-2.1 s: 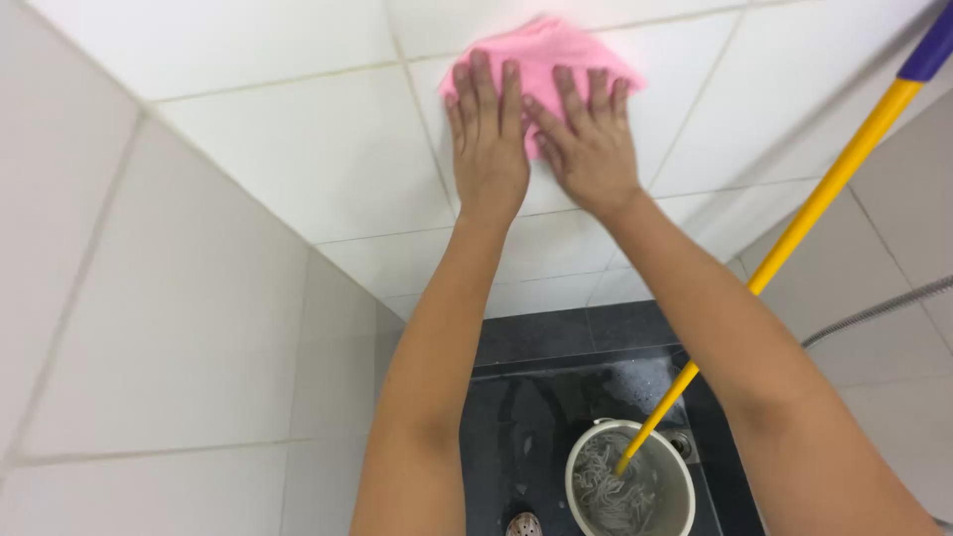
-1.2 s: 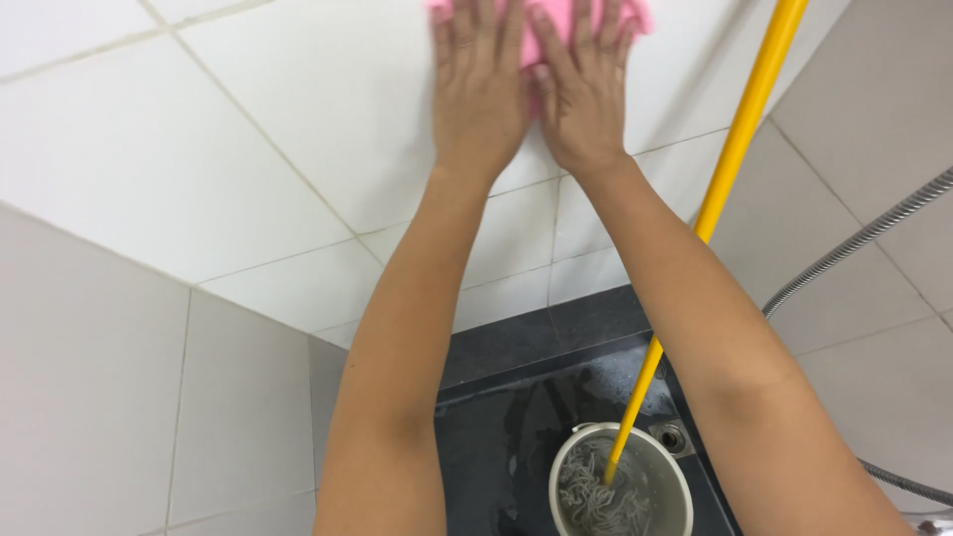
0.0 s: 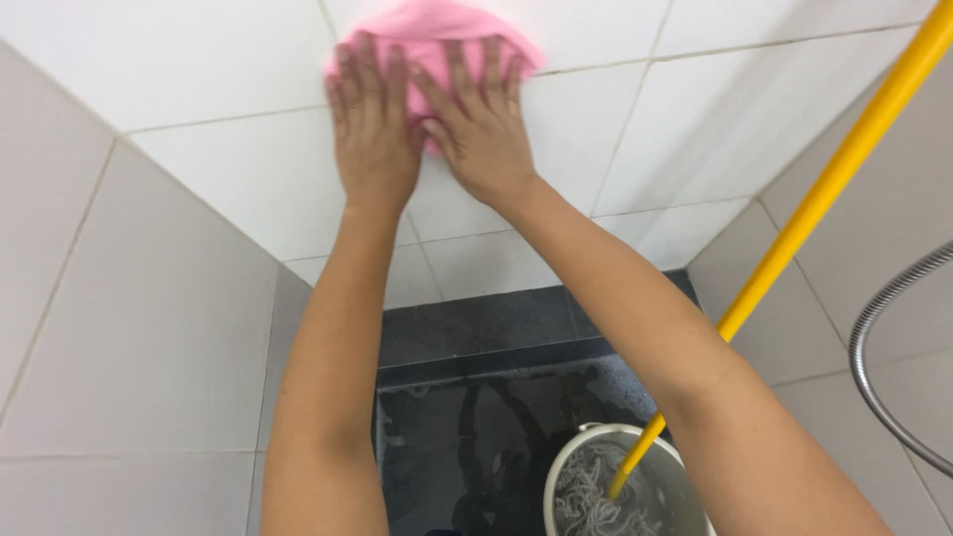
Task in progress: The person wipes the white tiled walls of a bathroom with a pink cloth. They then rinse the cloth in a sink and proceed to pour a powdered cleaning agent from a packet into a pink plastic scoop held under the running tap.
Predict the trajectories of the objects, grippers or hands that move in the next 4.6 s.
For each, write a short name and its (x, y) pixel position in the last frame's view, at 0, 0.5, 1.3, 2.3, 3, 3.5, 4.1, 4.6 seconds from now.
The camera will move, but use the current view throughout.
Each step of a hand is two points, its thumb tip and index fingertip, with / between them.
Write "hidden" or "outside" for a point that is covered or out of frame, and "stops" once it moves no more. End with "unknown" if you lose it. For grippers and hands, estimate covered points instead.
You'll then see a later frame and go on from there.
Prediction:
pink cloth: (432, 45) (368, 28) (126, 22) (423, 73) (680, 76) (634, 111) (199, 217) (277, 277)
left hand: (429, 114)/(393, 54) (364, 81)/(320, 7) (175, 103)/(64, 42) (408, 117)/(390, 47) (621, 78)/(639, 23) unknown
right hand: (422, 118)/(415, 62) (362, 101)/(352, 43) (152, 121)/(118, 58) (408, 133)/(413, 82) (612, 70)/(662, 36) (555, 115)/(619, 91) (217, 265)/(166, 243) (317, 311)/(285, 288)

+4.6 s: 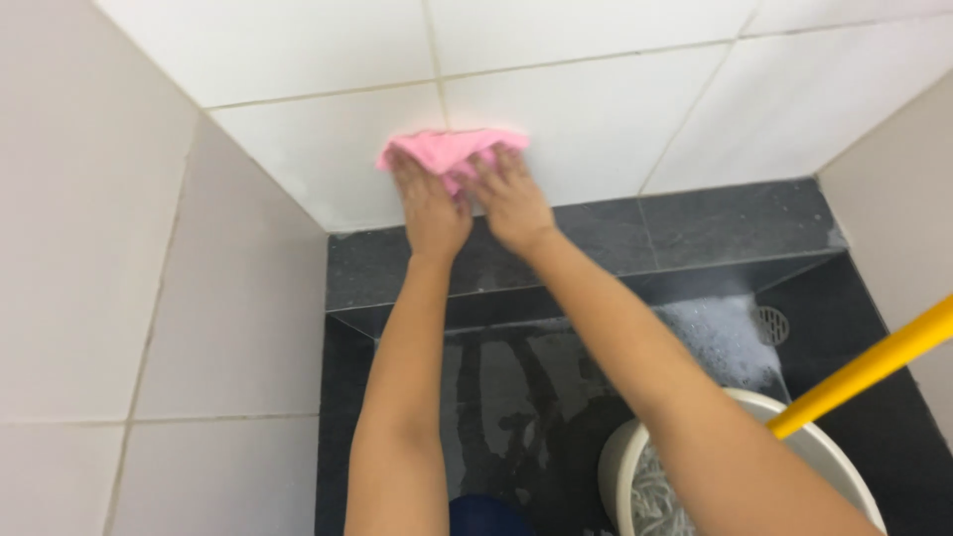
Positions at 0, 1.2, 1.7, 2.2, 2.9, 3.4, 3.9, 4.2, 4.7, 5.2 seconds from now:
pink cloth: (451, 153) (573, 183) (593, 343) outside hidden hidden hidden hidden hidden hidden
left hand: (460, 186)/(409, 143) (548, 215)/(564, 169) (562, 371)/(541, 311) outside unknown
right hand: (482, 197)/(455, 168) (571, 178)/(570, 183) (605, 340)/(614, 324) outside unknown

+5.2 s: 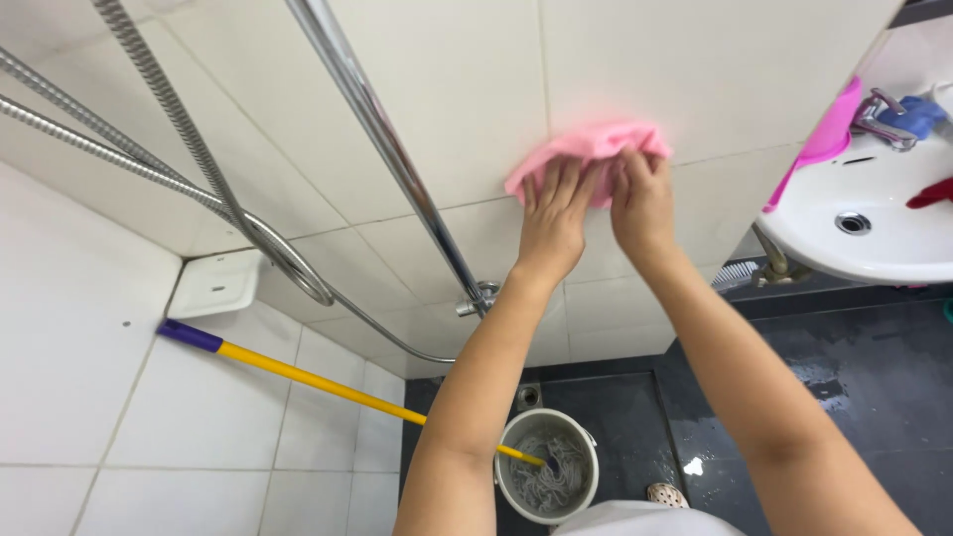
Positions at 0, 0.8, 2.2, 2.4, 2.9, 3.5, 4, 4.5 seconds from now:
pink cloth: (588, 156) (796, 29) (517, 155) (521, 225) (536, 256) (429, 314) (413, 330) (411, 299)
left hand: (568, 208)/(594, 160) (782, 24)/(791, 6) (535, 171)/(502, 147) (545, 246)/(513, 221) (545, 292)/(534, 263) (447, 350)/(435, 328) (446, 355)/(432, 331) (389, 288)/(385, 278)

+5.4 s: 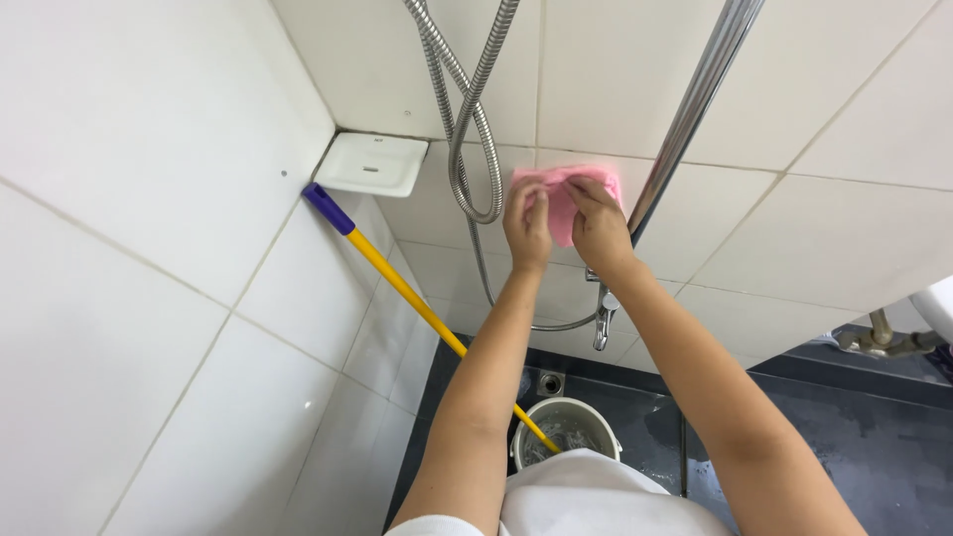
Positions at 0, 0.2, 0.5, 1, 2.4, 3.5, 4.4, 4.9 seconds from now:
pink cloth: (564, 197) (564, 167) (561, 87) (523, 220) (547, 231) (415, 231) (474, 264) (455, 270)
left hand: (545, 193)/(553, 189) (569, 202)/(566, 180) (580, 132)/(560, 93) (535, 237)/(522, 208) (537, 236)/(530, 226) (415, 234)/(411, 218) (476, 261)/(464, 248) (463, 275)/(443, 257)
right hand: (583, 207)/(567, 186) (583, 190)/(565, 158) (591, 127)/(560, 92) (538, 235)/(514, 220) (544, 250)/(538, 232) (442, 259)/(421, 234) (484, 299)/(475, 269) (507, 301)/(501, 277)

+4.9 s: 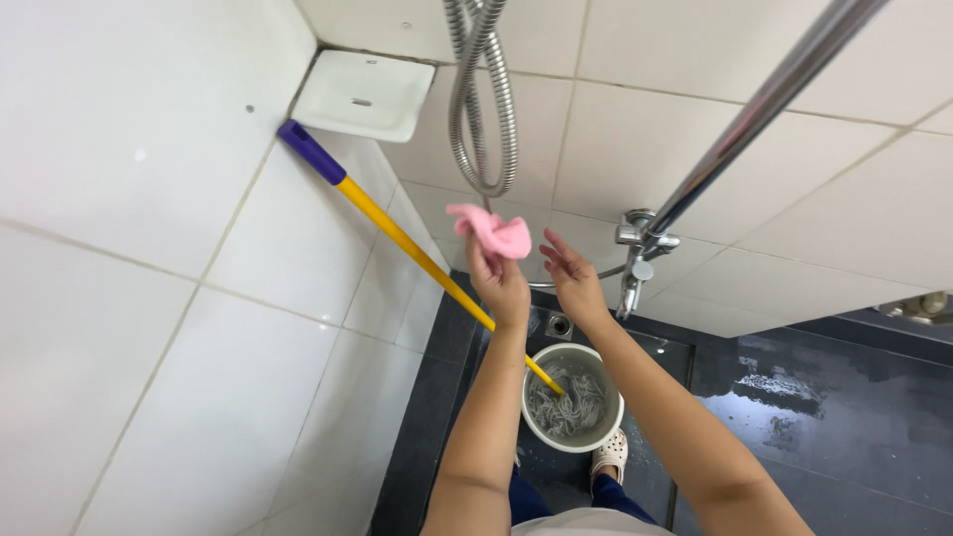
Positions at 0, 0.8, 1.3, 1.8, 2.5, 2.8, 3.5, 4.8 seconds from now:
pink cloth: (494, 232) (588, 215) (621, 243) (593, 252) (645, 315) (666, 276) (732, 224) (764, 198)
left hand: (505, 239)/(478, 217) (590, 209)/(568, 192) (609, 260)/(610, 226) (635, 278)/(643, 254) (637, 316)/(617, 291) (665, 282)/(642, 258) (724, 241)/(712, 212) (763, 225)/(799, 202)
right hand: (552, 264)/(544, 235) (675, 265)/(661, 238) (642, 284)/(631, 254) (634, 300)/(631, 270) (671, 280)/(657, 255) (670, 249)/(651, 221) (752, 230)/(737, 212) (849, 225)/(843, 200)

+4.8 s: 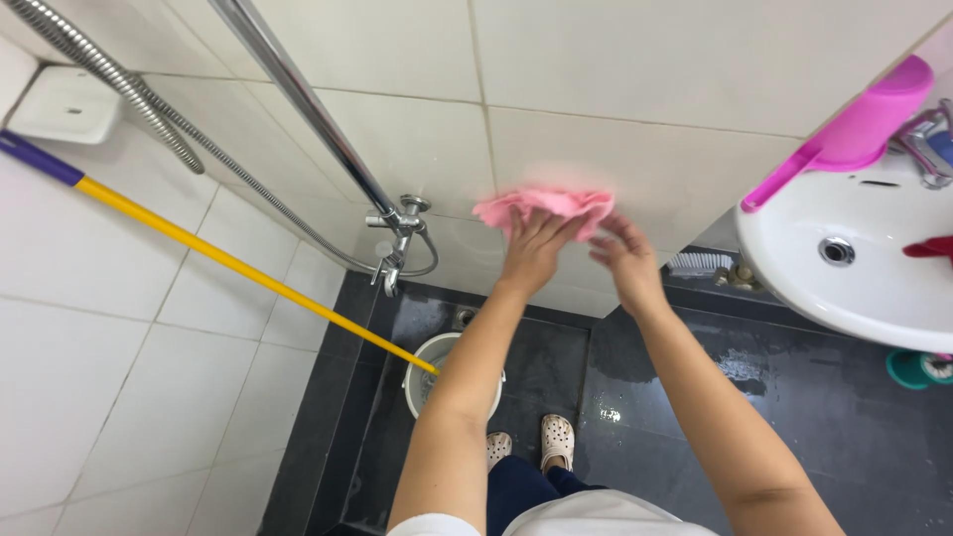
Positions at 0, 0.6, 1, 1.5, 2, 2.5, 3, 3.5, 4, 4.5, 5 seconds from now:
pink cloth: (545, 208) (582, 148) (593, 106) (705, 139) (740, 185) (656, 247) (599, 280) (576, 237) (523, 224) (601, 262) (620, 303)
left hand: (548, 236)/(576, 212) (592, 180)/(613, 158) (581, 146)/(615, 126) (670, 169)/(705, 156) (692, 202)/(706, 174) (628, 241)/(631, 227) (574, 274)/(578, 269) (544, 230)/(549, 220) (521, 230)/(509, 213) (590, 273)/(586, 254) (604, 303)/(606, 293)
right hand: (608, 236)/(605, 211) (616, 220)/(623, 188) (626, 195)/(629, 167) (734, 155)/(740, 133) (778, 197)/(779, 172) (695, 255)/(686, 242) (622, 288)/(618, 277) (604, 242)/(601, 225) (545, 237)/(541, 213) (624, 262)/(633, 241) (644, 305)/(646, 295)

